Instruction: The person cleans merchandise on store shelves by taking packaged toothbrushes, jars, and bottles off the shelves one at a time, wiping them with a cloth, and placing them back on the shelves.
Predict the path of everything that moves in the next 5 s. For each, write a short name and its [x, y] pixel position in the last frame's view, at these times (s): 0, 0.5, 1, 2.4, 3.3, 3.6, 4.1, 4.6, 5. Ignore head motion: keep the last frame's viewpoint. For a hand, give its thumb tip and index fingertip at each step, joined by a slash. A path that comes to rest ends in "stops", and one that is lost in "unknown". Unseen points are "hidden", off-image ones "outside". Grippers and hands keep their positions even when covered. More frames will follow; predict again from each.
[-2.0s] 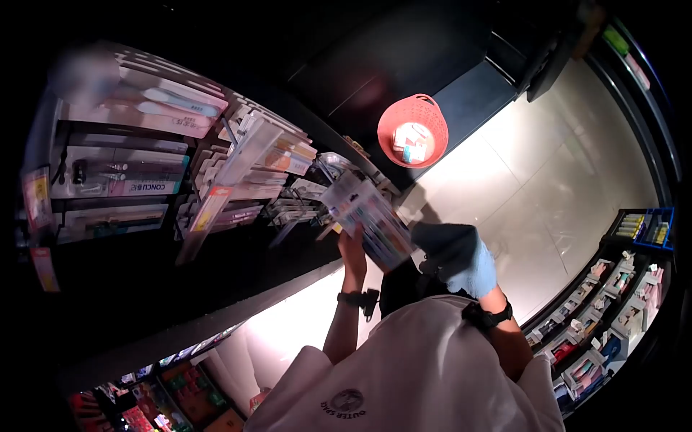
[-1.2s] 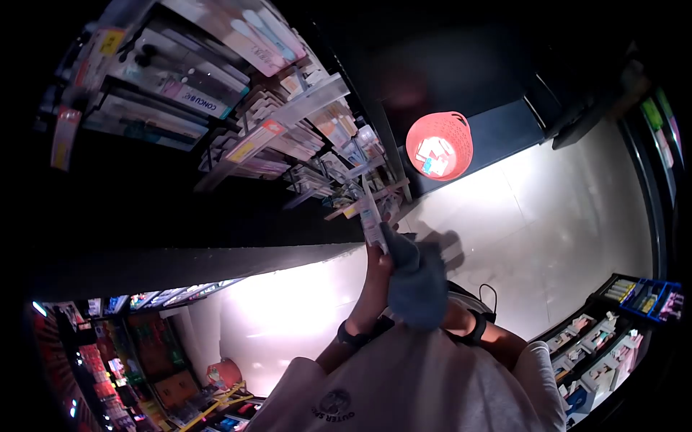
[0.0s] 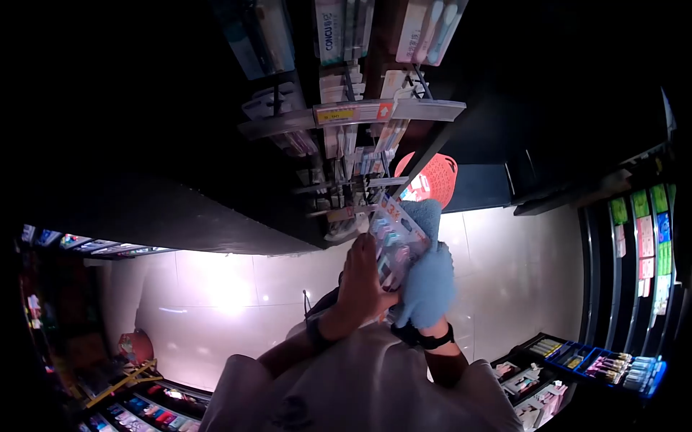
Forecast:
multicolor toothbrush three-pack: [394, 244] [392, 279] [348, 232] [351, 231] [387, 256] [398, 256] [385, 241] [370, 229] [378, 234]
blue cleaning cloth: [427, 275] [440, 274] [364, 283] [362, 289] [408, 286] [438, 269] [430, 253] [387, 267] [380, 291]
left hand: [392, 284]/[368, 236] [391, 280]/[396, 256] [322, 235]/[366, 229] [318, 236]/[366, 240] [381, 264]/[362, 226] [374, 274]/[375, 242] [371, 261]/[376, 240] [353, 257]/[361, 249] [349, 249]/[359, 234]
right hand: [409, 256]/[424, 241] [444, 241]/[433, 224] [349, 296]/[345, 272] [338, 294]/[343, 258] [410, 266]/[401, 254] [439, 252]/[427, 239] [407, 261]/[415, 234] [376, 279]/[373, 252] [368, 326]/[352, 305]

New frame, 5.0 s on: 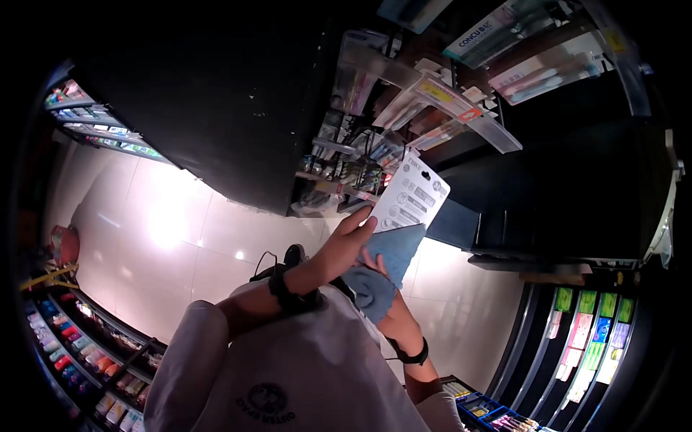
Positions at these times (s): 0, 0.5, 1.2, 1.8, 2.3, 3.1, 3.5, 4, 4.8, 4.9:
multicolor toothbrush three-pack: [404, 214] [395, 212] [409, 208] [401, 204] [403, 204] [391, 246] [391, 221] [394, 185] [394, 175] [392, 173]
blue cleaning cloth: [384, 270] [397, 257] [411, 257] [388, 256] [398, 250] [396, 268] [392, 241] [390, 216] stops
left hand: [374, 216]/[382, 208] [369, 212]/[383, 206] [383, 223]/[393, 212] [375, 213]/[388, 209] [392, 228]/[394, 216] [380, 184]/[376, 181] [400, 184]/[407, 183] [398, 188]/[405, 188] [399, 198]/[409, 198] [398, 197]/[407, 197]
right hand: [357, 302]/[349, 275] [383, 267]/[385, 243] [436, 268]/[418, 230] [373, 260]/[393, 232] [390, 232]/[407, 210] [393, 263]/[393, 256] [389, 237]/[389, 229] [387, 214]/[387, 203] [391, 204]/[389, 196] [389, 203]/[386, 195]

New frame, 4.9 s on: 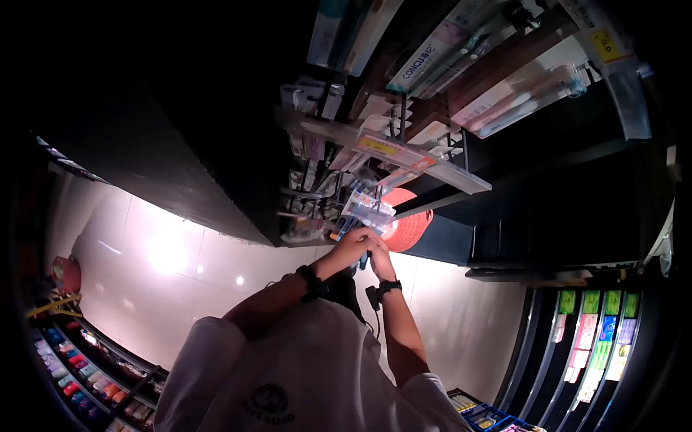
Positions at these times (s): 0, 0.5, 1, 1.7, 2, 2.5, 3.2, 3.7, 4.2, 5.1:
multicolor toothbrush three-pack: [364, 213] [363, 204] [367, 190] stops
blue cleaning cloth: [364, 257] [358, 238] [371, 242] [377, 303] [367, 299] [357, 293] [378, 281] [390, 302] [433, 360] [444, 350]
dark single toothbrush pack: hidden hidden hidden [340, 188] [339, 192] [336, 208] [332, 282] [358, 286] [368, 320] [411, 318]
left hand: [369, 239]/[379, 239] [345, 227]/[348, 226] [334, 206]/[323, 188] [351, 198]/[331, 189] [345, 205]/[331, 199] [342, 222]/[323, 205] [357, 264]/[360, 263] [364, 306]/[343, 275] [372, 334]/[363, 309] [410, 327]/[395, 309]
right hand: [366, 241]/[363, 233] [369, 228]/[363, 225] [392, 251]/[384, 247] [391, 309]/[384, 306] [377, 305]/[370, 302] [371, 302]/[365, 299] [410, 291]/[395, 272] [410, 300]/[389, 274] [436, 377]/[436, 333] [491, 357]/[479, 325]

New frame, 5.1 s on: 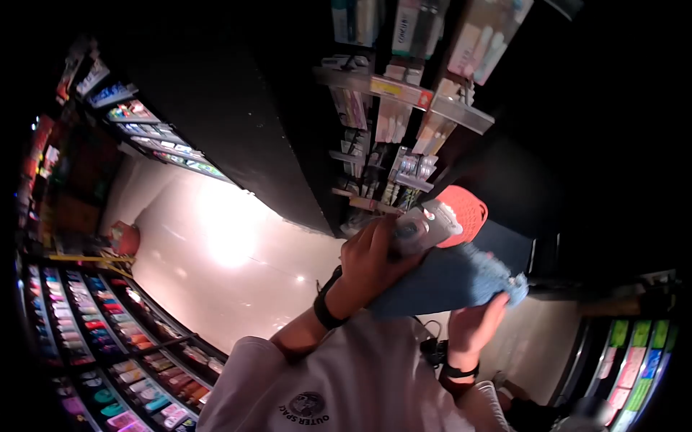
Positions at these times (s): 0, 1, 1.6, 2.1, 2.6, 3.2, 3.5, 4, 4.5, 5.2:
blue cleaning cloth: [454, 281] [420, 264] [427, 239] [459, 256] [468, 239] [447, 252] [434, 252] [414, 246] [413, 234] [375, 201]
dark single toothbrush pack: [416, 232] [397, 235] [390, 248] [434, 244] [433, 258] [425, 261] [418, 234] [398, 221] [394, 241] [375, 196]
left hand: [419, 249]/[397, 213] [385, 205]/[420, 226] [382, 217]/[403, 225] [420, 258]/[423, 231] [416, 287]/[417, 283] [407, 283]/[413, 277] [410, 265]/[411, 257] [370, 236]/[395, 234] [373, 244]/[389, 259] [333, 250]/[335, 249]
right hand: [508, 296]/[495, 258] [409, 281]/[407, 255] [418, 272]/[421, 238] [450, 260]/[451, 233] [468, 244]/[474, 221] [463, 236]/[443, 228] [436, 244]/[420, 237] [383, 271]/[386, 242] [405, 236]/[401, 224] [378, 194]/[374, 192]

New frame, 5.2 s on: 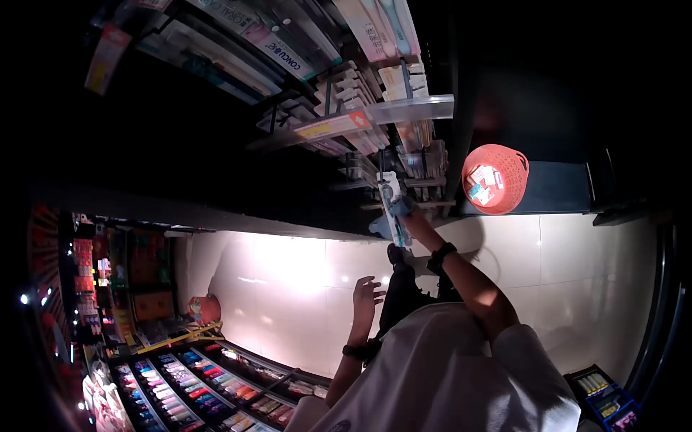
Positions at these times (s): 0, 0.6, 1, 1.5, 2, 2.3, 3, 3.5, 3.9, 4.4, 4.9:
blue cleaning cloth: [396, 215] [395, 188] [426, 224] [470, 254] [472, 260] [459, 256] [412, 251] [399, 267] [420, 258] [381, 288] [383, 298]
dark single toothbrush pack: [394, 210] [387, 176] hidden hidden hidden hidden hidden hidden hidden hidden hidden
white and teal toothbrush pack: hidden hidden hidden hidden [380, 192] [379, 216] [384, 269] [376, 273] [397, 302] [370, 271] [367, 264]
left hand: [370, 282]/[374, 277] [379, 267]/[383, 265] [360, 231]/[346, 221] [375, 177]/[353, 170] [377, 181]/[358, 174] [381, 204]/[368, 208] [406, 286]/[381, 278] [396, 290]/[370, 283] [377, 302]/[412, 302] [350, 301]/[380, 281] [350, 295]/[387, 279]
right hand: [395, 208]/[392, 205] [390, 187]/[391, 181] [422, 232]/[417, 225] [468, 257]/[462, 245] [473, 259]/[466, 248] [460, 264]/[456, 252] [406, 255]/[387, 246] [394, 290]/[381, 271] [410, 269]/[400, 258] [393, 342]/[373, 320] [400, 344]/[375, 325]

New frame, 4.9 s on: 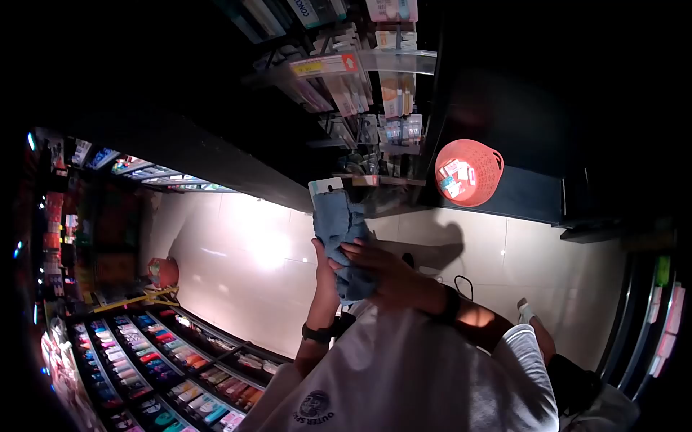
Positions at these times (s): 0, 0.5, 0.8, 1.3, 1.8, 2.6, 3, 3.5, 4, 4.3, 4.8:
blue cleaning cloth: [344, 238] [332, 238] [330, 243] [329, 249] [345, 230] [413, 217] [373, 232] [391, 218] [441, 227] [436, 240] [443, 254]
white and teal toothbrush pack: [332, 211] [316, 215] [315, 223] [303, 226] [326, 208] [378, 228] [352, 237] [354, 215] [332, 176] [334, 169] [336, 163]
left hand: [310, 239]/[349, 231] [300, 235]/[333, 228] [303, 247]/[334, 237] [290, 240]/[331, 223] [311, 232]/[344, 215] [370, 222]/[379, 220] [337, 203]/[376, 210] [358, 205]/[356, 199] [334, 171]/[332, 171] [334, 160]/[334, 158] [335, 157]/[335, 150]
right hand: [357, 292]/[333, 263] [343, 287]/[321, 255] [339, 282]/[317, 251] [343, 283]/[319, 256] [346, 270]/[329, 236] [401, 235]/[402, 218] [372, 266]/[362, 236] [402, 205]/[387, 203] [454, 220]/[439, 216] [453, 235]/[438, 229] [459, 245]/[446, 244]

